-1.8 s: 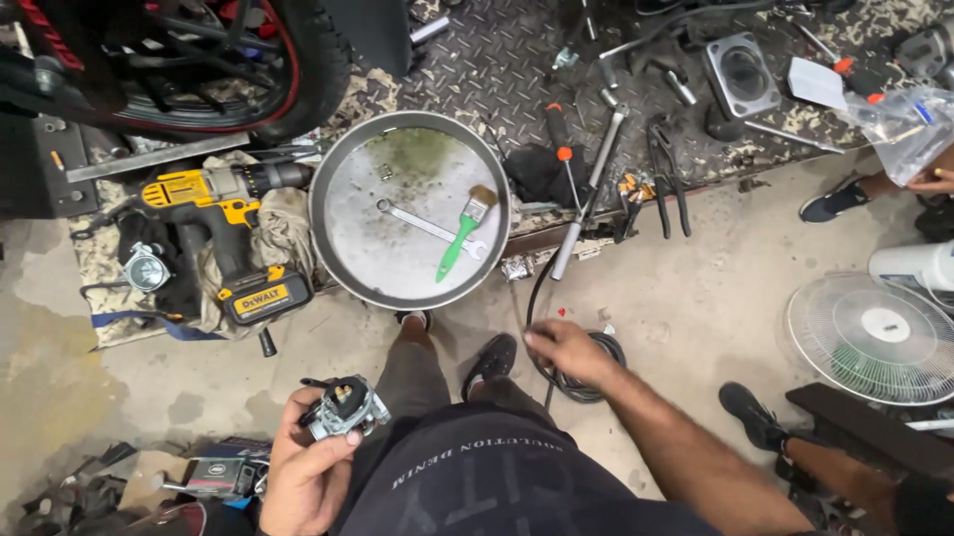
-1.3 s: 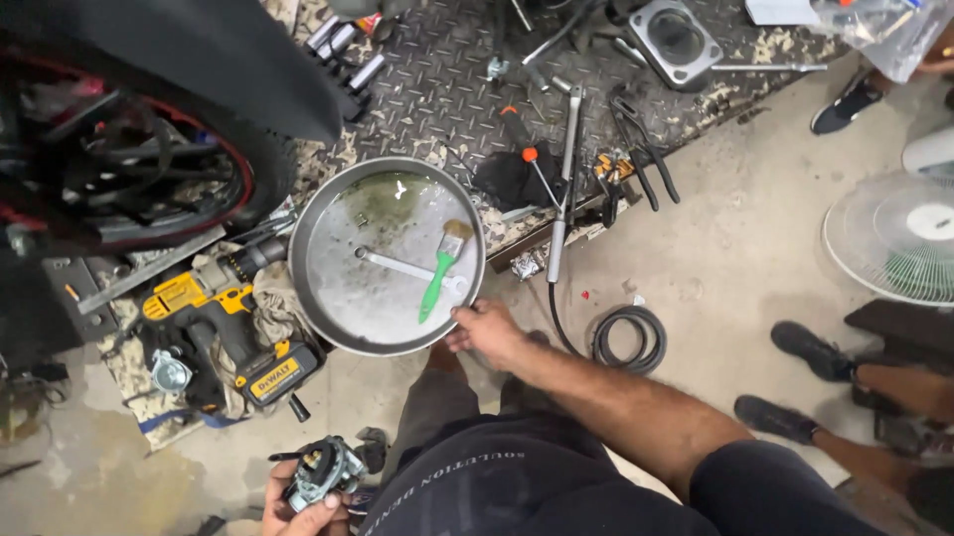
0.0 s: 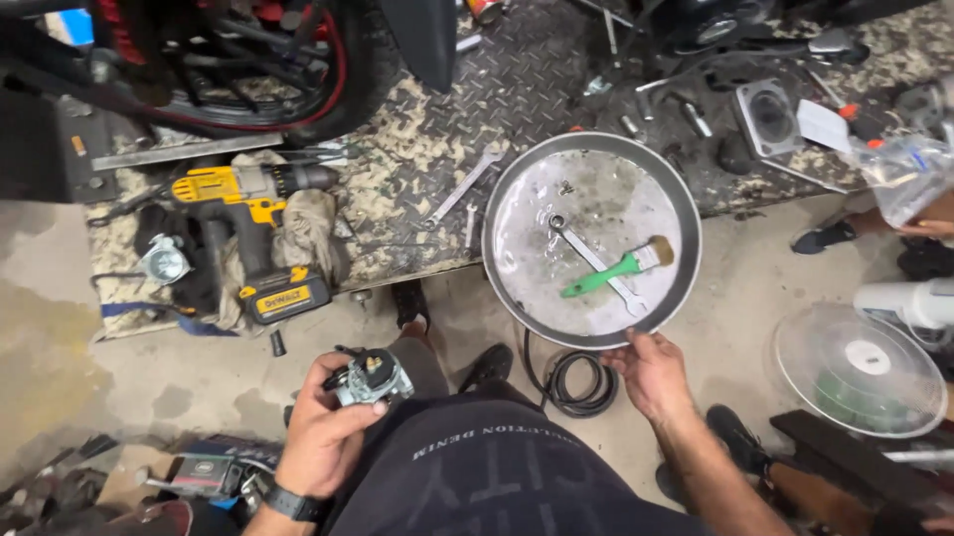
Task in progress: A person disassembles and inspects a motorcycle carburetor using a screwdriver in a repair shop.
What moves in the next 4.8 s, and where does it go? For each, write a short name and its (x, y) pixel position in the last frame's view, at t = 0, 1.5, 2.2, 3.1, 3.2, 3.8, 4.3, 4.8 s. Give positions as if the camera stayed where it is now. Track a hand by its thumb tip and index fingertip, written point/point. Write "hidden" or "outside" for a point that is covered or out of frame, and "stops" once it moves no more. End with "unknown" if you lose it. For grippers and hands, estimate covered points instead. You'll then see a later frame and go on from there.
round metal pan with brush and wrench: (590, 241) (463, 211) stops
carburetor body: (373, 380) (386, 367) (540, 389) (532, 345) (535, 345) (615, 379) (746, 436) (758, 417)
carburetor float bowl with drain hose: (164, 262) (164, 262) (164, 262) (171, 261) (161, 263) (325, 335) (623, 411) (663, 388)
left hand: (380, 411)/(351, 364) (399, 404)/(367, 350) (539, 435)/(529, 344) (197, 274)/(150, 252) (192, 276)/(143, 253) (377, 383)/(304, 312) (643, 461)/(631, 367) (682, 440)/(682, 355)
right hand: (625, 329)/(619, 329) (544, 339)/(533, 324) (559, 436)/(555, 346) (527, 380)/(545, 318) (529, 380)/(550, 319) (604, 423)/(633, 346) (727, 471)/(772, 405) (729, 445)/(781, 402)

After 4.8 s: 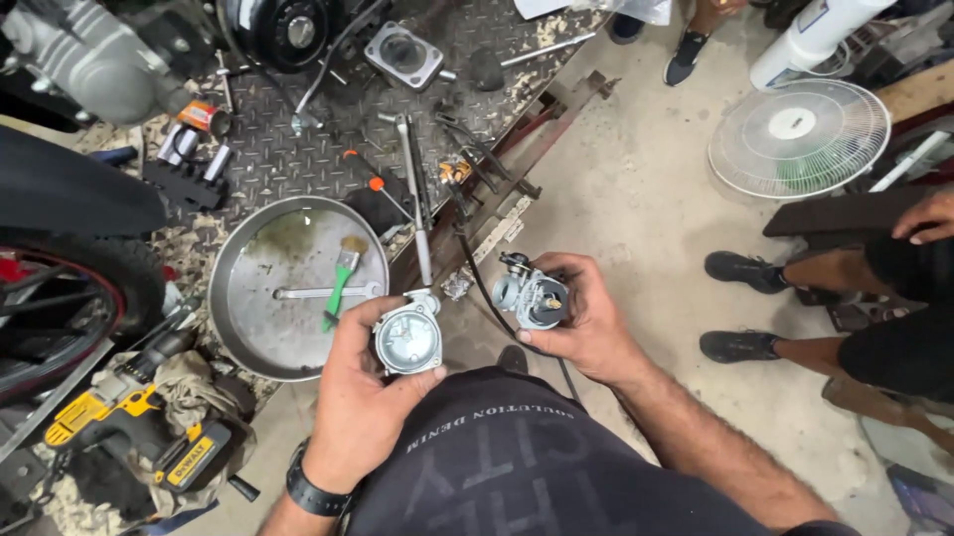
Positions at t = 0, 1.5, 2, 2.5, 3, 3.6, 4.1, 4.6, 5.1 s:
carburetor body: (534, 295) (488, 296) (483, 299) (481, 304) (485, 296) (490, 307) (487, 314) (457, 323) (445, 314)
carburetor float bowl with drain hose: (407, 338) (402, 303) (415, 310) hidden hidden hidden hidden (466, 315) (457, 305)
left hand: (443, 368)/(402, 303) (391, 345)/(366, 259) (399, 344)/(405, 294) (412, 334)/(434, 304) (428, 317)/(453, 266) (441, 307)/(469, 243) (444, 320)/(493, 236) (372, 328)/(314, 224) (470, 348)/(416, 252)
right hand: (524, 334)/(546, 269) (479, 338)/(515, 268) (476, 328)/(503, 267) (476, 333)/(493, 270) (479, 328)/(492, 261) (471, 330)/(476, 262) (450, 339)/(460, 289) (466, 357)/(468, 278) (452, 359)/(451, 272)

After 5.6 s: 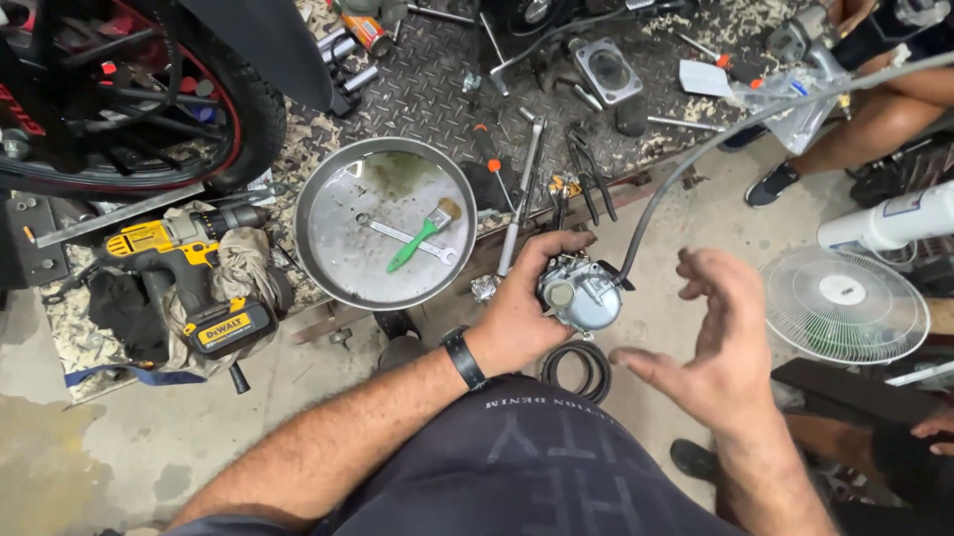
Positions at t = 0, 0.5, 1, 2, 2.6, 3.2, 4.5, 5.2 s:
carburetor body: (569, 290) (550, 283) (544, 282) (549, 276) (556, 270) (561, 266) (557, 274) (540, 301)
carburetor float bowl with drain hose: (589, 299) (571, 294) (563, 293) (699, 275) (602, 273) (581, 264) (589, 270) (555, 300)
left hand: (582, 317)/(578, 241) (555, 306)/(555, 239) (543, 310)/(545, 238) (560, 297)/(528, 217) (553, 293)/(529, 222) (580, 300)/(541, 222) (579, 304)/(550, 227) (557, 342)/(549, 259)
right hand: (607, 353)/(686, 256) (575, 337)/(590, 264) (555, 332)/(566, 259) (752, 320)/(699, 246) (573, 314)/(626, 243) (563, 299)/(605, 235) (596, 312)/(615, 224) (584, 337)/(581, 269)

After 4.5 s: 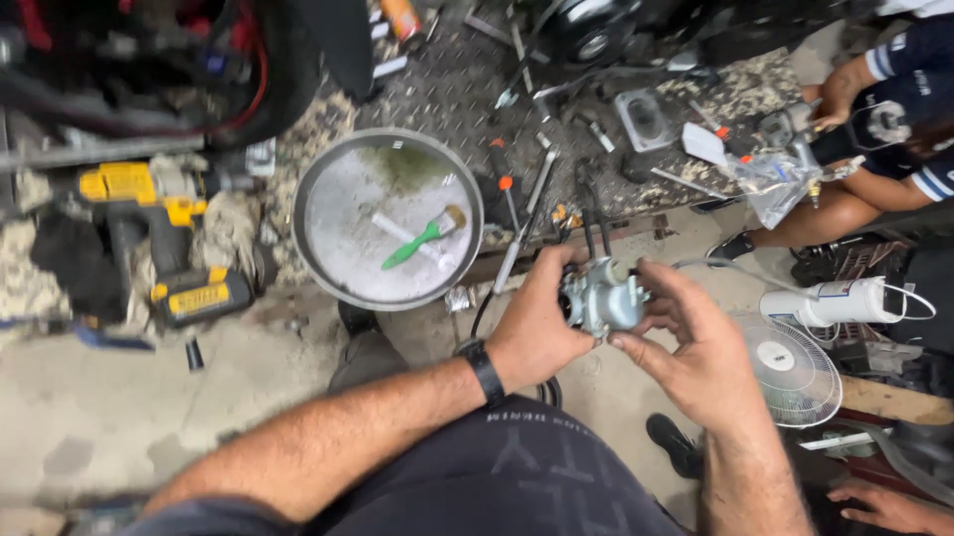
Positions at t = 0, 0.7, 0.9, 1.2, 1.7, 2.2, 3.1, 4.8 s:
carburetor body: (584, 299) (558, 322) (559, 326) (563, 336) (536, 344) (424, 338) (409, 352) hidden
carburetor float bowl with drain hose: (616, 301) (573, 324) (572, 331) (577, 338) (553, 347) (443, 342) (422, 356) hidden
left hand: (602, 332)/(583, 253) (564, 365)/(564, 283) (554, 368)/(561, 290) (560, 373)/(562, 299) (558, 384)/(555, 310) (443, 380)/(441, 304) (438, 390)/(430, 317) unknown
right hand: (614, 342)/(649, 262) (598, 365)/(611, 298) (597, 370)/(617, 303) (604, 376)/(617, 312) (562, 392)/(572, 313) (604, 222)/(609, 201) (808, 254)/(926, 237) (735, 145)/(733, 135)

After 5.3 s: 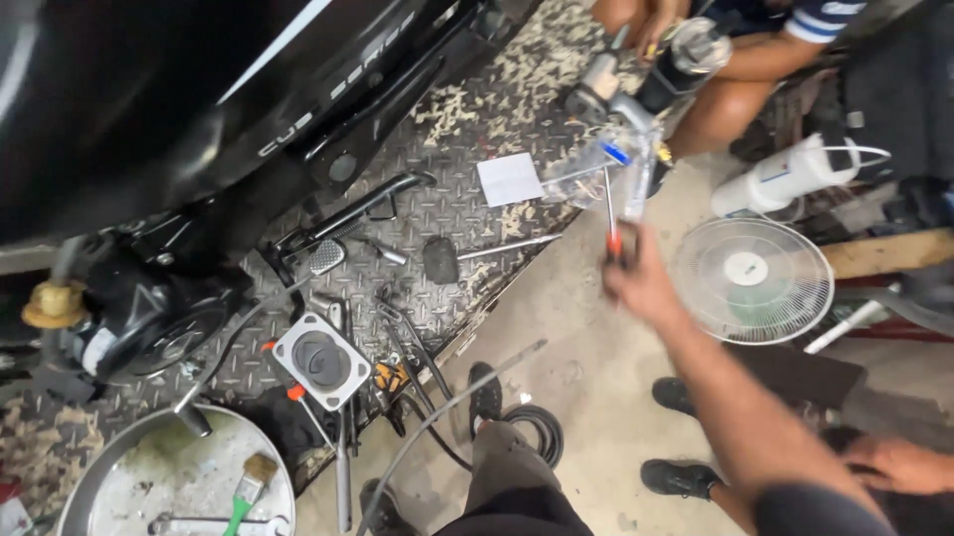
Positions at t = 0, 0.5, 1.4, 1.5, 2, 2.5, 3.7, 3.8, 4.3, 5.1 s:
orange and black screwdriver: (616, 247) outside outside outside hidden hidden outside hidden hidden hidden
right hand: (606, 272)/(621, 229) outside outside outside outside outside outside outside unknown

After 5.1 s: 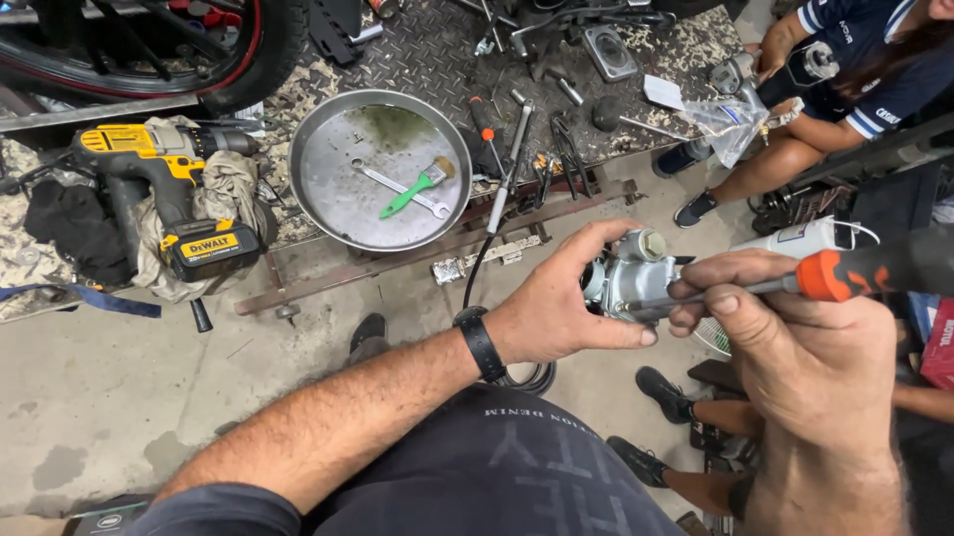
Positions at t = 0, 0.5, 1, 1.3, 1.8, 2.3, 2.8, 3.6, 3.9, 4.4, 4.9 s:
carburetor body: (611, 281) (608, 286) (603, 288) (607, 302) (612, 307) (613, 315) (610, 313) (579, 308) (513, 320) (334, 310) (173, 255)
carburetor float bowl with drain hose: (645, 283) (642, 286) (632, 290) (632, 305) (633, 307) (634, 318) (633, 312) (601, 312) (528, 321) (352, 311) (179, 272)
orange and black screwdriver: (842, 274) (810, 269) (796, 304) (783, 316) (781, 326) (775, 324) (790, 317) outside (808, 334) (518, 363) (384, 148)
left hand: (648, 337)/(638, 226) (644, 340)/(634, 234) (647, 344)/(637, 249) (646, 349)/(636, 253) (652, 357)/(638, 264) (653, 367)/(642, 278) (645, 365)/(637, 272) (612, 363)/(596, 271) (542, 363)/(522, 278) (370, 347)/(347, 270) (159, 258)/(180, 233)
right hand: (714, 296)/(705, 276) (680, 300)/(697, 273) (656, 318)/(681, 302) (667, 327)/(677, 312) (662, 340)/(672, 303) (667, 349)/(656, 311) (676, 341)/(670, 315) outside (758, 324)/(749, 316) (517, 378)/(518, 356) (379, 161)/(378, 143)

